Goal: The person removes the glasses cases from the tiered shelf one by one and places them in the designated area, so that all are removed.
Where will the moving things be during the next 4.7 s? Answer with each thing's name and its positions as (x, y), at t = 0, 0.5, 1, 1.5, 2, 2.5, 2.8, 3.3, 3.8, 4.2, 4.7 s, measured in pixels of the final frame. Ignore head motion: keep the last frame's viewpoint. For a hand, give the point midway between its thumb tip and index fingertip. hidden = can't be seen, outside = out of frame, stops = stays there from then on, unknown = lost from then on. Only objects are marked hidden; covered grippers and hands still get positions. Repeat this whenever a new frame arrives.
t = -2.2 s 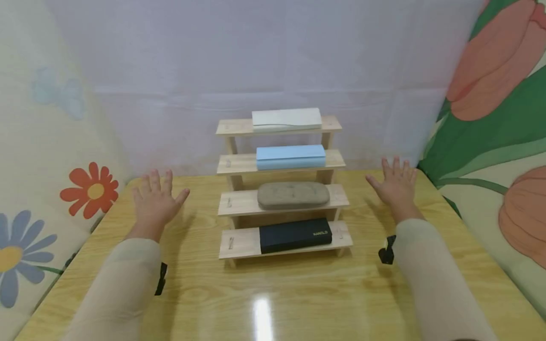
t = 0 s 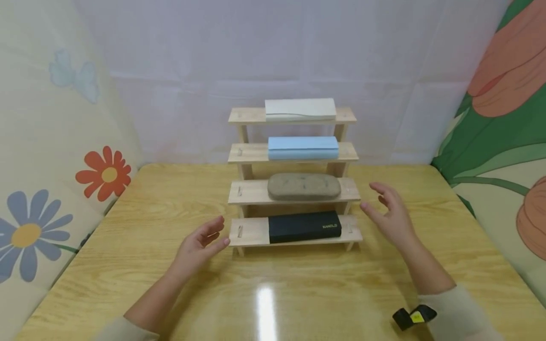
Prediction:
black glasses case: (304, 226) (304, 226) (304, 226) (304, 226) (304, 226) (305, 228) (304, 227) (306, 228) (316, 224) (329, 217) (353, 205)
left hand: (210, 227) (215, 236) stops
right hand: (345, 194) (333, 206) (320, 219) (310, 222) (302, 223) (294, 225) (293, 226) (295, 226) (306, 222) (319, 217) (342, 207)

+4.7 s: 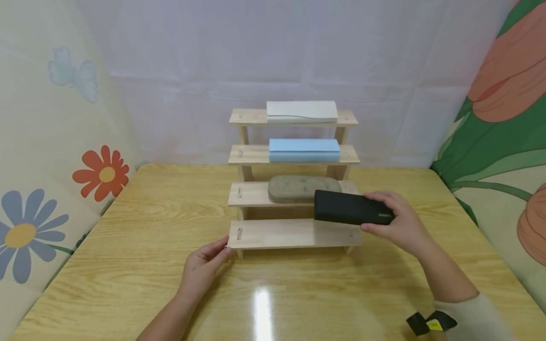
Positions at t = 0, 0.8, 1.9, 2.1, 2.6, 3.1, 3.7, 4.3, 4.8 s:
black glasses case: (354, 208) (388, 195) (404, 205) stops
right hand: (343, 210) (376, 198) (391, 207) (390, 208) (388, 210) (386, 209) (384, 209) (394, 213) (395, 210)

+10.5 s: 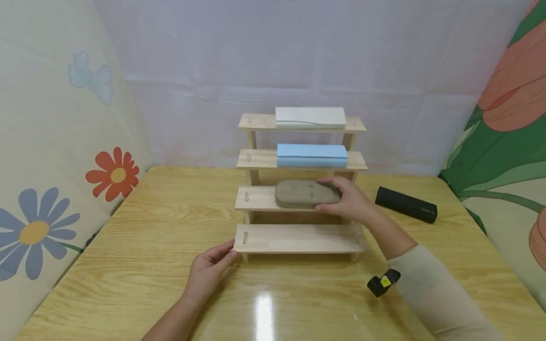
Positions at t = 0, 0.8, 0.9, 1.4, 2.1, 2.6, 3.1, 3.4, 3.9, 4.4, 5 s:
taupe oval glasses case: (311, 194) (317, 193) (320, 193) (339, 191) (363, 191) (380, 193) (399, 196) (408, 198) (408, 206) (406, 212) (404, 216)
right hand: (298, 193) (304, 191) (307, 191) (326, 189) (351, 189) (367, 190) (387, 194) (394, 197) (394, 206) (391, 212) (389, 215)

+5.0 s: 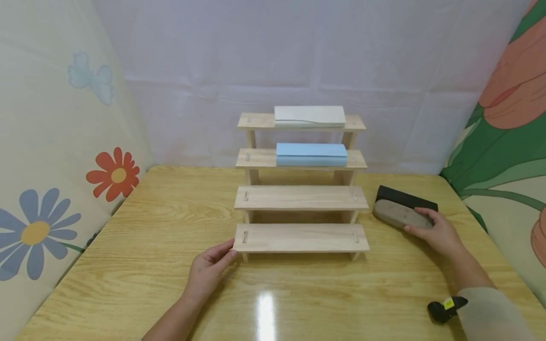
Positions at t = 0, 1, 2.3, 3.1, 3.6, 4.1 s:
right hand: (389, 214) (391, 216) (403, 211) (406, 207) (408, 200) (396, 191)

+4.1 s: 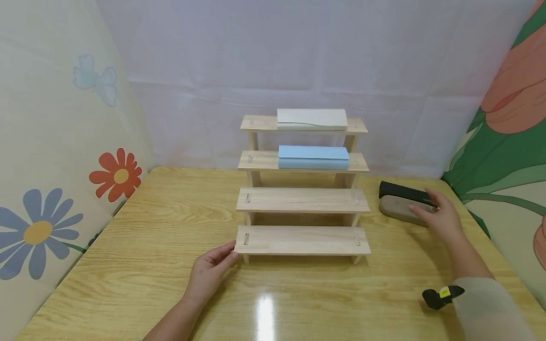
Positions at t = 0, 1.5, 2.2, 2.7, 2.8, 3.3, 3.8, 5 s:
right hand: (397, 194) (358, 161) (334, 153) (318, 150) (315, 150) (306, 151) (300, 156) (305, 157)

